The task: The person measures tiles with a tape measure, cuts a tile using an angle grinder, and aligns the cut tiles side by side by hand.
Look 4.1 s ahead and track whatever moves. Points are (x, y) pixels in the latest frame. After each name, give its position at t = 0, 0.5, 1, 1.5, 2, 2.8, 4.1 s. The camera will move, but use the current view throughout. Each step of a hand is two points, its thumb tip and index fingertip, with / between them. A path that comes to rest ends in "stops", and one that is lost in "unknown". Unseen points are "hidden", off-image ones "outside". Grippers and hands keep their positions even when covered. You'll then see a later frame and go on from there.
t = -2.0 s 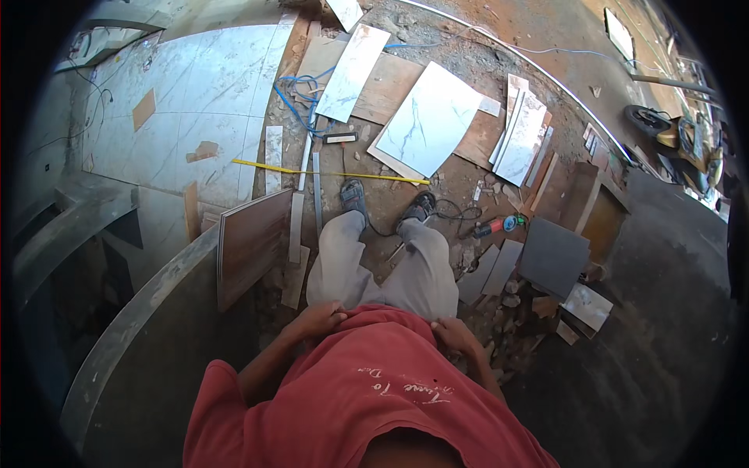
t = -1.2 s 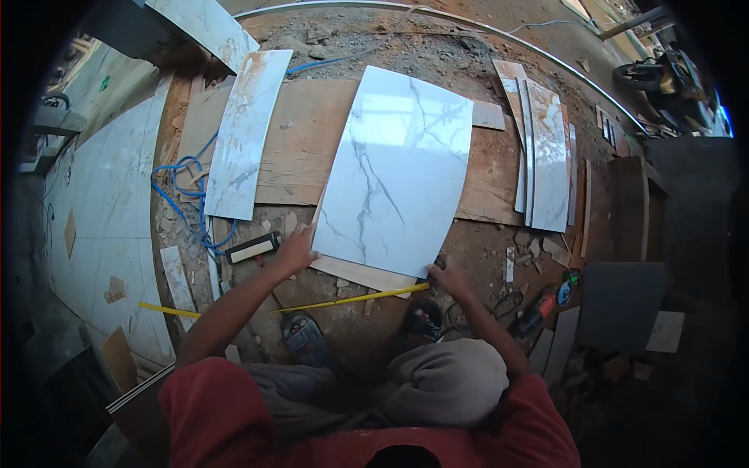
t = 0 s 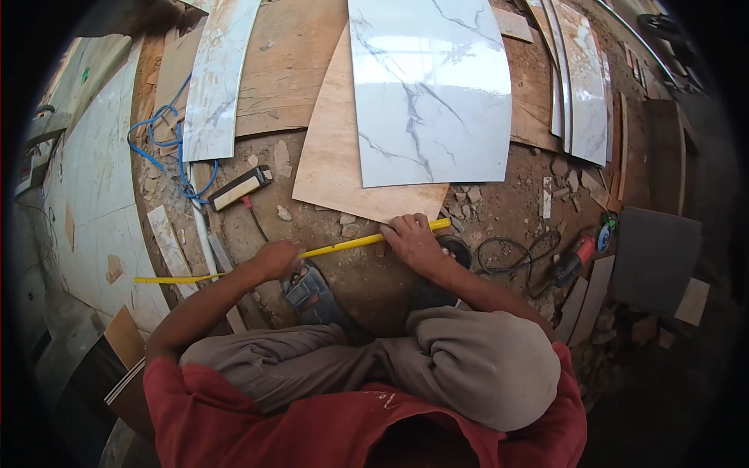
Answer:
yellow tape measure: (307, 254) (329, 208) (346, 209) (357, 186) (360, 174) stops
left hand: (303, 269)/(301, 251) (320, 221)/(326, 223) (337, 229)/(337, 234) (355, 186)/(351, 183) (359, 172)/(352, 170) stops
right hand: (396, 242)/(389, 229) (478, 183)/(493, 160) (478, 198)/(473, 187) (466, 178)/(468, 172) (488, 182)/(490, 175) (506, 182)/(507, 178) (507, 184)/(509, 180)

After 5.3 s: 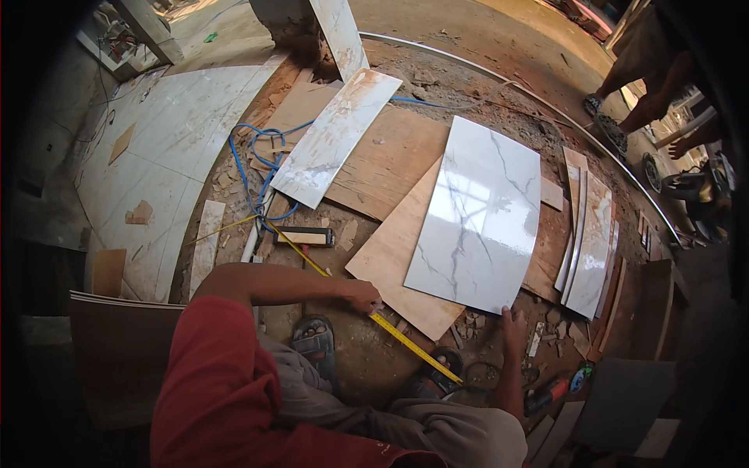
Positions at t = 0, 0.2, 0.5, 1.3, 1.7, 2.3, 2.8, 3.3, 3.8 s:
yellow tape measure: (372, 314) (354, 298) (350, 273) stops
rectangular white marble tile: (482, 214) (476, 211) (471, 215) (438, 204) (367, 153) (340, 149) (345, 144) stops
light plywood board: (398, 246) (398, 246) (398, 246) (398, 246) (398, 246) (398, 246) (443, 230) (460, 200) (465, 205)
left hand: (367, 316)/(368, 311) (385, 293)/(384, 287) (412, 253)/(402, 252) (362, 222)/(354, 238) (303, 172)/(297, 191) (260, 170)/(258, 167) (347, 280)/(339, 266) (376, 250)/(371, 247) (381, 264)/(376, 259)
right hand: (507, 307)/(510, 305) (502, 286)/(505, 288) (497, 288)/(496, 285) (462, 279)/(468, 273) (407, 205)/(408, 206) (365, 220)/(370, 217) (450, 311)/(457, 310) (484, 265)/(492, 256) (470, 308)/(489, 292)

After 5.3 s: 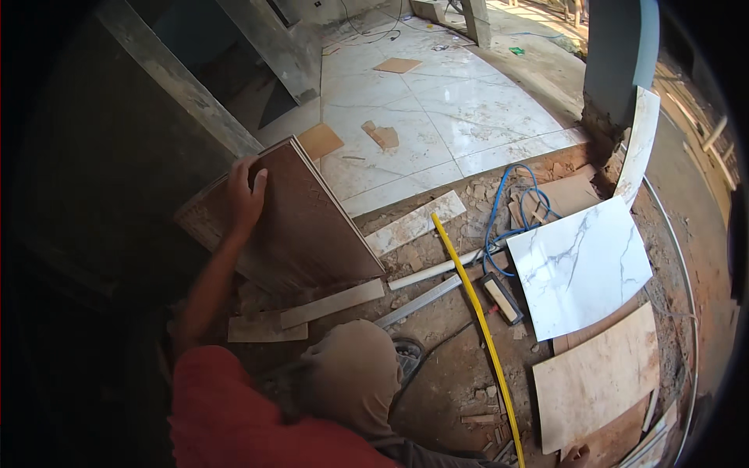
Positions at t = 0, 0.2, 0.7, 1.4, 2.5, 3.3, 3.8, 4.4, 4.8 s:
large square white marble tile with brown back: (281, 222) (266, 220) (278, 203) (264, 218) (289, 251) (379, 224) (396, 227) (389, 259) (409, 295)
left hand: (279, 177)/(275, 164) (284, 165)/(275, 153) (280, 168)/(274, 160) (188, 243)/(181, 233) (185, 255)/(179, 232) (299, 269)/(299, 243) (336, 301)/(358, 259) (333, 285)/(348, 308) (361, 277)/(385, 284)
right hand: (574, 451)/(585, 448) (590, 385)/(600, 373) (360, 218)/(371, 193) (270, 199)/(286, 206) (510, 203)/(508, 206) (523, 182)/(542, 180) (429, 224)/(521, 208) (449, 264)/(505, 241) (499, 327)/(555, 284)

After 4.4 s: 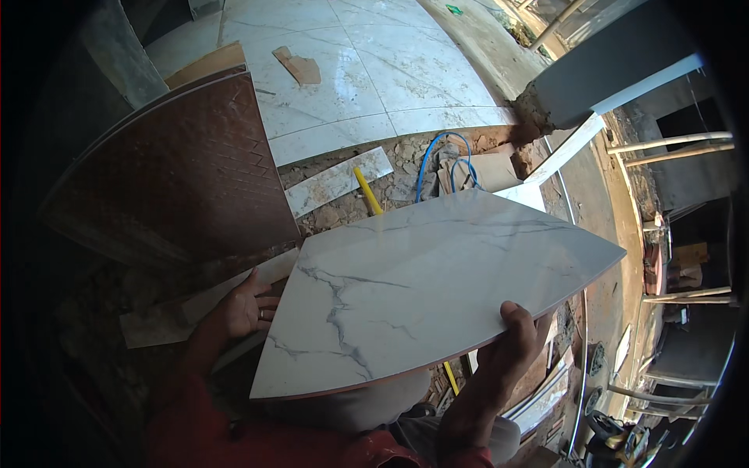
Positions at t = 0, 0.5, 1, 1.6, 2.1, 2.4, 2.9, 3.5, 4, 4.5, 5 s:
yellow tape measure: (374, 207) (374, 207) (374, 207) (374, 207) (374, 207) (374, 207) (374, 207) (441, 337) (461, 371) (491, 328) (484, 315)
large square white marble tile with brown back: (421, 287) (441, 307) (538, 316) (527, 339) (495, 340) (500, 342) (504, 344) stops
left hand: (258, 272)/(272, 292) (315, 272)/(337, 274) (495, 280)/(500, 273) (537, 346)/(536, 337) (465, 372)/(461, 357) (458, 380)/(454, 377) (456, 384)/(446, 382) (425, 345)/(433, 346) (432, 359)/(437, 360) (462, 308)/(459, 302) (467, 297)/(462, 293)
right hand: (514, 306)/(531, 270) (547, 352)/(565, 309) (623, 366)/(621, 349) (562, 400)/(567, 382) (522, 394)/(523, 389) (531, 387)/(528, 385) (526, 388)/(532, 386) (420, 408)/(425, 401) (445, 407)/(460, 401) (469, 411)/(471, 408) (465, 407)/(469, 398)

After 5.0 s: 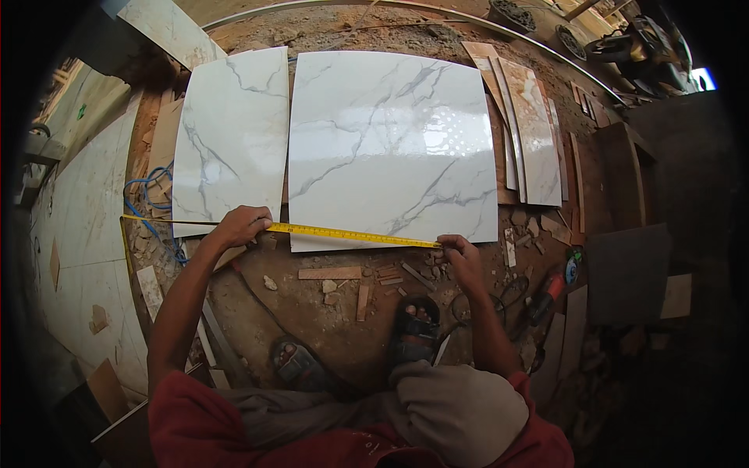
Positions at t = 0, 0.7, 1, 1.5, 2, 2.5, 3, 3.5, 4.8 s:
yellow tape measure: (276, 227) (299, 218) (304, 215) (311, 213) (310, 217) (301, 241) (306, 239) (306, 237) (299, 240)
left hand: (271, 223)/(270, 223) (292, 215)/(292, 215) (295, 216)/(298, 215) (298, 217)/(301, 214) (298, 219)/(299, 216) (291, 241)/(293, 238) (294, 240)/(297, 240) (296, 236)/(297, 237) (292, 239)/(291, 241)
right hand: (448, 253)/(440, 239) (452, 223)/(451, 213) (455, 220)/(454, 211) (457, 219)/(455, 209) (456, 220)/(455, 211) (453, 236)/(454, 230) (454, 240)/(455, 236) (453, 240)/(454, 236) (450, 245)/(451, 242)

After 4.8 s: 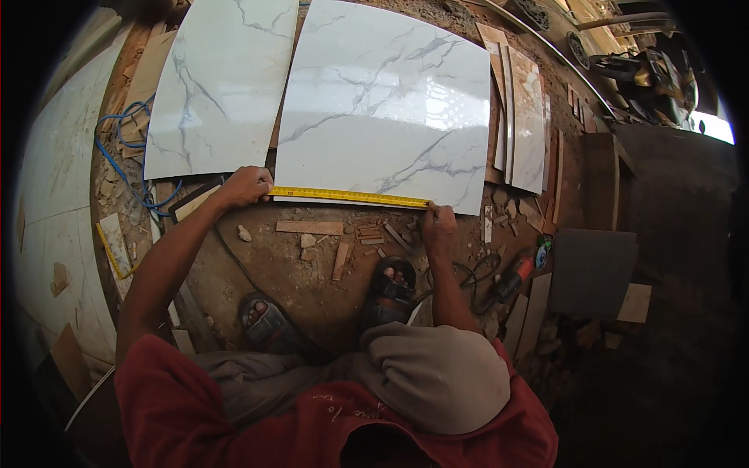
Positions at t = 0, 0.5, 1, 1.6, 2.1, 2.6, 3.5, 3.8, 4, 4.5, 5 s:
yellow tape measure: (275, 191) (272, 189) (279, 87) (302, 12) (307, 10) (306, 8) (307, 8) (307, 7) (306, 8) (304, 7) (275, 42)
left hand: (270, 188)/(268, 191) (269, 185)/(266, 188) (272, 84)/(268, 89) (296, 10)/(293, 11) (301, 8)/(298, 8) (300, 9)/(301, 8) (294, 9)/(293, 10) (294, 8)/(292, 10) (295, 10)/(292, 11) (290, 9)/(289, 10) (269, 37)/(263, 41)
right hand: (430, 211)/(431, 209) (430, 209)/(431, 210) (450, 113)/(449, 110) (445, 48)/(444, 46) (446, 44)/(447, 42) (447, 44)/(447, 43) (444, 44)/(444, 43) (443, 41)/(443, 41) (443, 42)/(443, 41) (442, 39)/(441, 39) (433, 70)/(435, 68)

